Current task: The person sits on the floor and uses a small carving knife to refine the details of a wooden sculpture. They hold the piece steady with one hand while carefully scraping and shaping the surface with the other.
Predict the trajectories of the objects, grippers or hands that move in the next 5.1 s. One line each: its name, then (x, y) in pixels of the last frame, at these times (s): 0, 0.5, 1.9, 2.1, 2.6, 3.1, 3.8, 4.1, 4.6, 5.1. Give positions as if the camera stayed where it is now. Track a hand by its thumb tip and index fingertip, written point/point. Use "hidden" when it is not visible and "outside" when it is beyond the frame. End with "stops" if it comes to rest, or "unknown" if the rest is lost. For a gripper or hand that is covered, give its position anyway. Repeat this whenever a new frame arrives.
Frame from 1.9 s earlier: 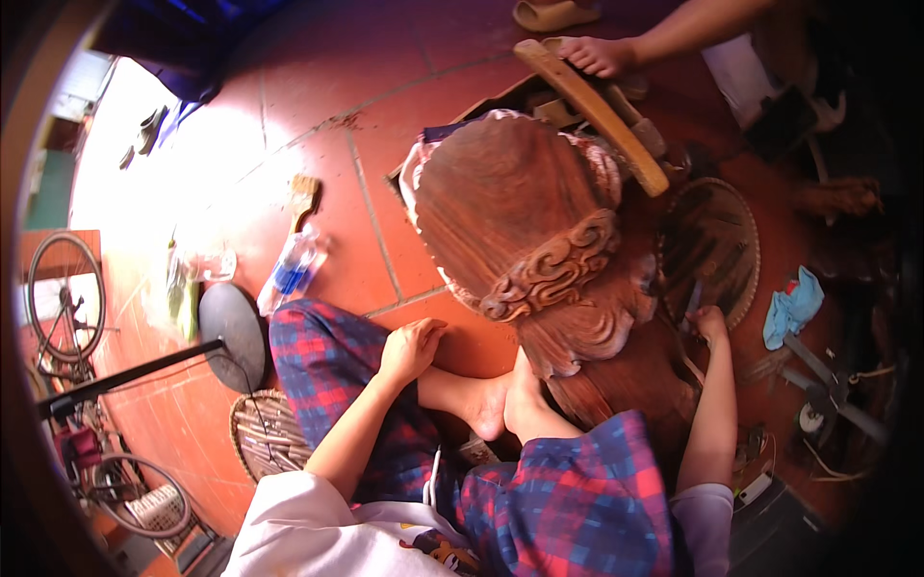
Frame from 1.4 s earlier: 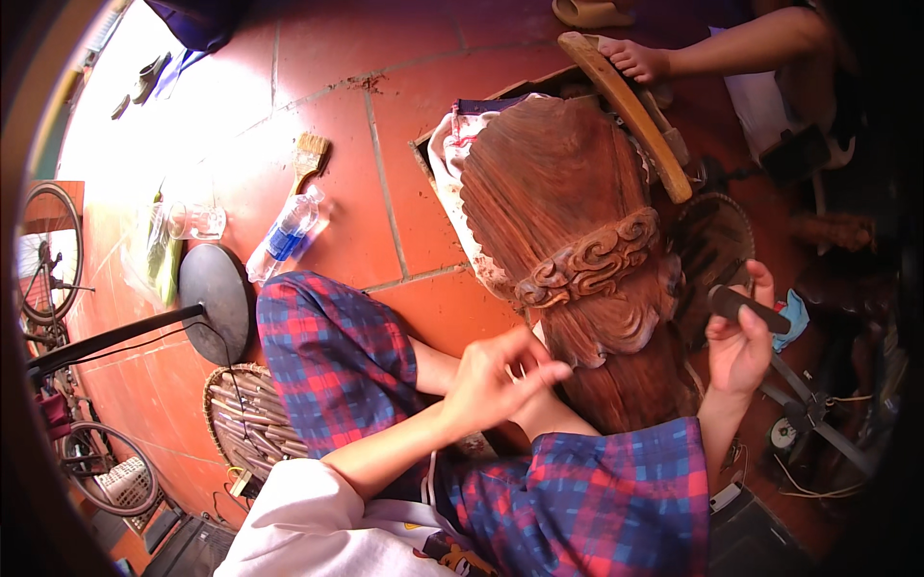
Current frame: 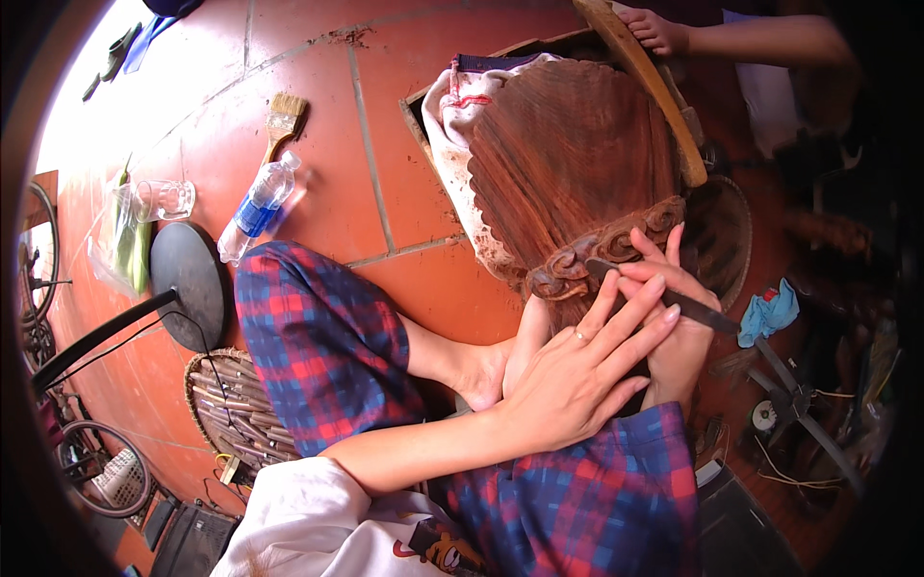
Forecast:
dark flat carving blade with rounded end: (664, 296) (656, 292) (664, 284) (658, 279) (661, 293) (655, 302) (666, 284) (664, 296) (754, 316) (674, 283)
left hand: (635, 393)/(662, 315) (588, 379)/(654, 303) (607, 377)/(657, 296) (602, 370)/(654, 292) (599, 381)/(650, 305) (600, 398)/(650, 311) (614, 387)/(657, 293) (609, 386)/(654, 304) (505, 382)/(515, 366) (472, 368)/(472, 360)
right hand: (627, 277)/(621, 269) (621, 269)/(614, 261) (633, 267)/(622, 257) (624, 267)/(616, 256) (629, 275)/(615, 270) (625, 285)/(613, 275) (629, 271)/(620, 259) (627, 281)/(618, 270) (758, 307)/(755, 288) (676, 289)/(676, 282)

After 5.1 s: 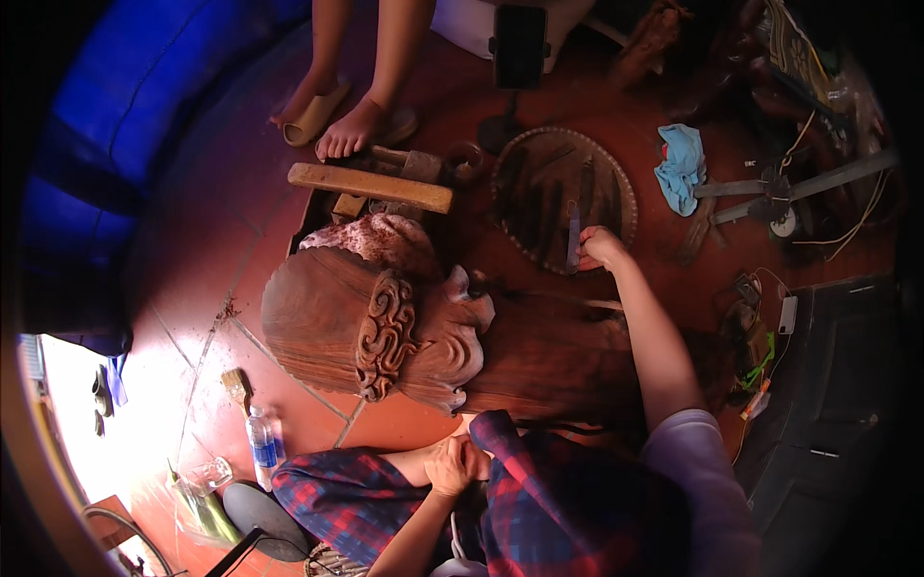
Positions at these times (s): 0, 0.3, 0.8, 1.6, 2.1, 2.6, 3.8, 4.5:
wide steel scraper blade with square end: hidden hidden hidden (440, 416) (429, 421) (429, 407) (428, 398) (420, 378)
left hand: (471, 447)/(466, 442) (469, 447)/(460, 442) (475, 440)/(467, 432) (402, 416)/(389, 383) (400, 411)/(408, 348) (409, 399)/(415, 351) (412, 390)/(414, 356) (407, 400)/(411, 349)
right hand: (579, 246)/(574, 240) (595, 253)/(594, 251) (578, 243)/(586, 239) (408, 413)/(423, 407) (405, 409)/(399, 391) (398, 399)/(403, 393) (397, 393)/(404, 391) (399, 376)/(390, 371)

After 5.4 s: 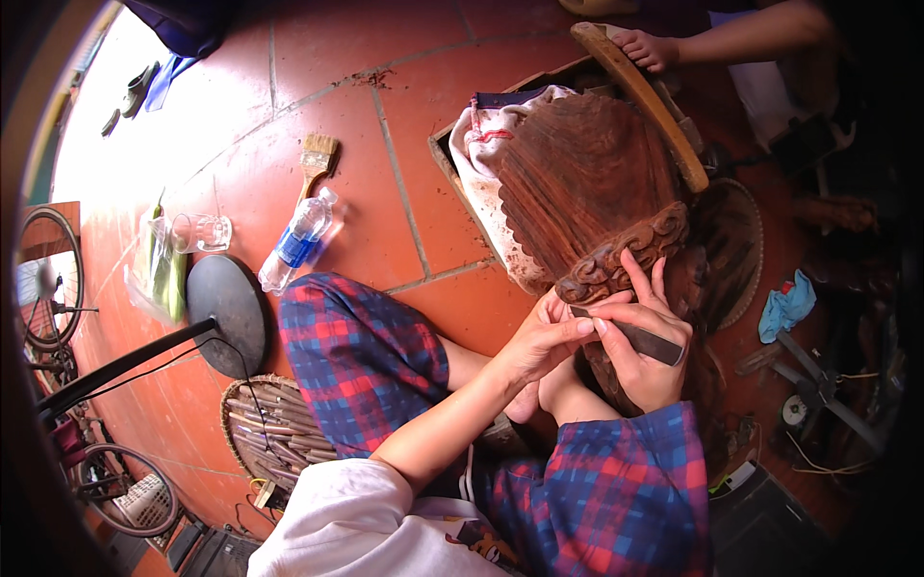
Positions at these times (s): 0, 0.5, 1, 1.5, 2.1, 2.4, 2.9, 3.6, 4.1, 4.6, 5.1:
wide steel scraper blade with square end: (628, 335) (643, 322) (636, 317) (634, 309) (636, 305) (633, 310) (645, 303) (639, 303) (642, 309) (645, 311) (644, 302)
left hand: (592, 318)/(599, 270) (599, 310)/(605, 284) (603, 304)/(607, 280) (606, 309)/(605, 280) (606, 296)/(608, 278) (606, 298)/(604, 277) (611, 291)/(606, 272) stops
right hand: (605, 319)/(598, 308) (621, 304)/(614, 295) (618, 302)/(610, 293) (614, 301)/(610, 286) (615, 297)/(611, 289) (611, 302)/(606, 293) (618, 295)/(614, 284) (614, 302)/(612, 289) (617, 303)/(613, 292) (622, 301)/(618, 290) (619, 291)/(616, 282)

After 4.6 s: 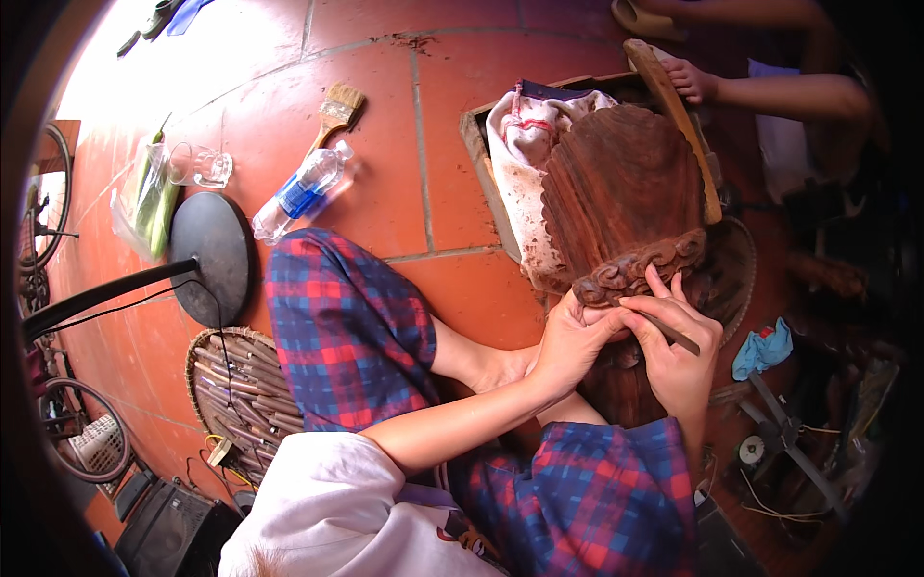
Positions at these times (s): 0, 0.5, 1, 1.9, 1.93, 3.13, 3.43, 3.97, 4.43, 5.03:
wide steel scraper blade with square end: (655, 325) (657, 316) (655, 314) (651, 329) (652, 328) (645, 331) (641, 328) (682, 358) (646, 356) (640, 351)
left hand: (626, 301)/(619, 282) (624, 297)/(619, 279) (627, 297)/(620, 283) (618, 314)/(616, 282) (618, 315)/(615, 283) (609, 310)/(605, 289) (602, 306)/(605, 296) (601, 338)/(605, 301) (610, 324)/(626, 297) (605, 317)/(616, 310)
right hand: (635, 310)/(634, 300) (635, 300)/(634, 292) (633, 303)/(634, 293) (629, 315)/(628, 305) (629, 316)/(629, 305) (618, 318)/(620, 305) (614, 316)/(617, 304) (667, 347)/(667, 326) (625, 330)/(642, 329) (618, 326)/(628, 331)

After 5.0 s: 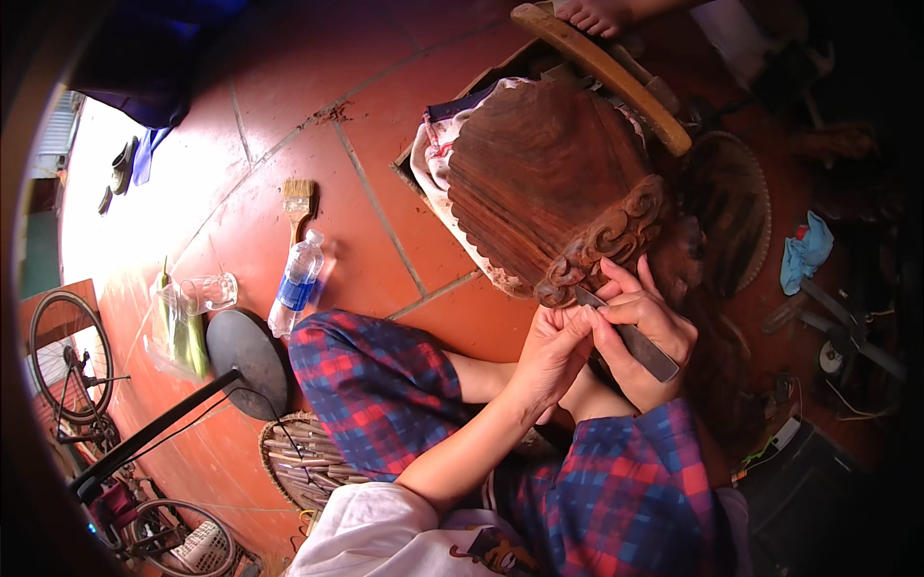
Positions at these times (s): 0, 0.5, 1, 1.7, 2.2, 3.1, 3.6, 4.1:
wide steel scraper blade with square end: (628, 335) (616, 334) (625, 333) (640, 311) (703, 326) (712, 335) (702, 331) (648, 298)
left hand: (581, 310)/(598, 296) (573, 311)/(596, 287) (588, 309)/(601, 289) (590, 300)/(601, 285) (640, 482)/(612, 460) (706, 435)/(698, 412) outside/(589, 573) (604, 371)/(590, 305)
right hand: (596, 316)/(606, 318) (587, 312)/(596, 315) (599, 314)/(605, 310) (606, 295)/(612, 296) (684, 300)/(689, 306) (701, 315)/(696, 310) (680, 322)/(677, 303) (617, 289)/(614, 286)

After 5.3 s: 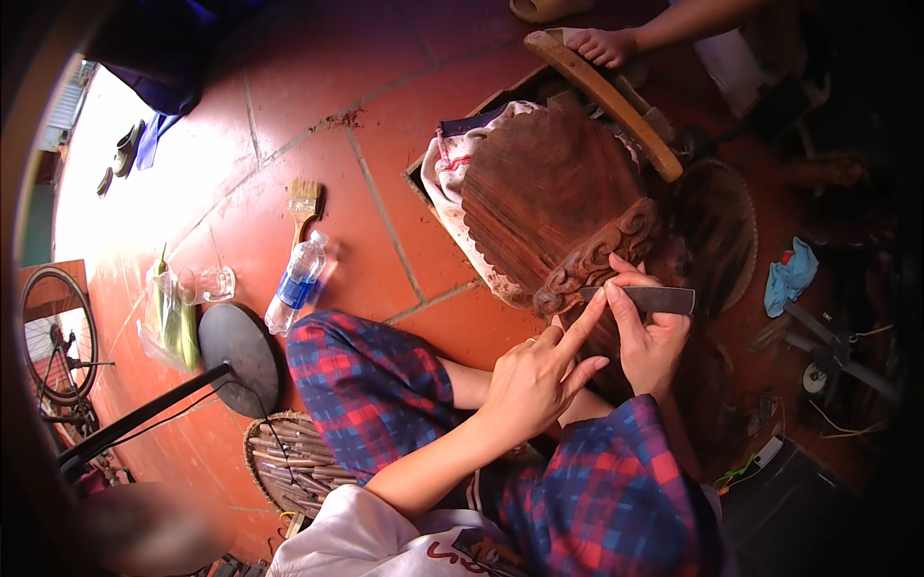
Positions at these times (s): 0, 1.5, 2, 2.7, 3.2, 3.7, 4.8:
wide steel scraper blade with square end: (638, 299) (630, 292) (619, 300) (624, 288) (622, 296) (626, 297) hidden
left hand: (600, 365)/(597, 295) (599, 372)/(598, 298) (594, 383)/(583, 304) (601, 373)/(587, 295) (594, 379)/(583, 300) (594, 376)/(590, 297) (527, 392)/(518, 385)
right hand: (611, 289)/(607, 284) (611, 283)/(604, 278) (603, 290)/(599, 284) (602, 282)/(602, 275) (609, 286)/(605, 281) (609, 287)/(603, 281) (695, 278)/(706, 285)

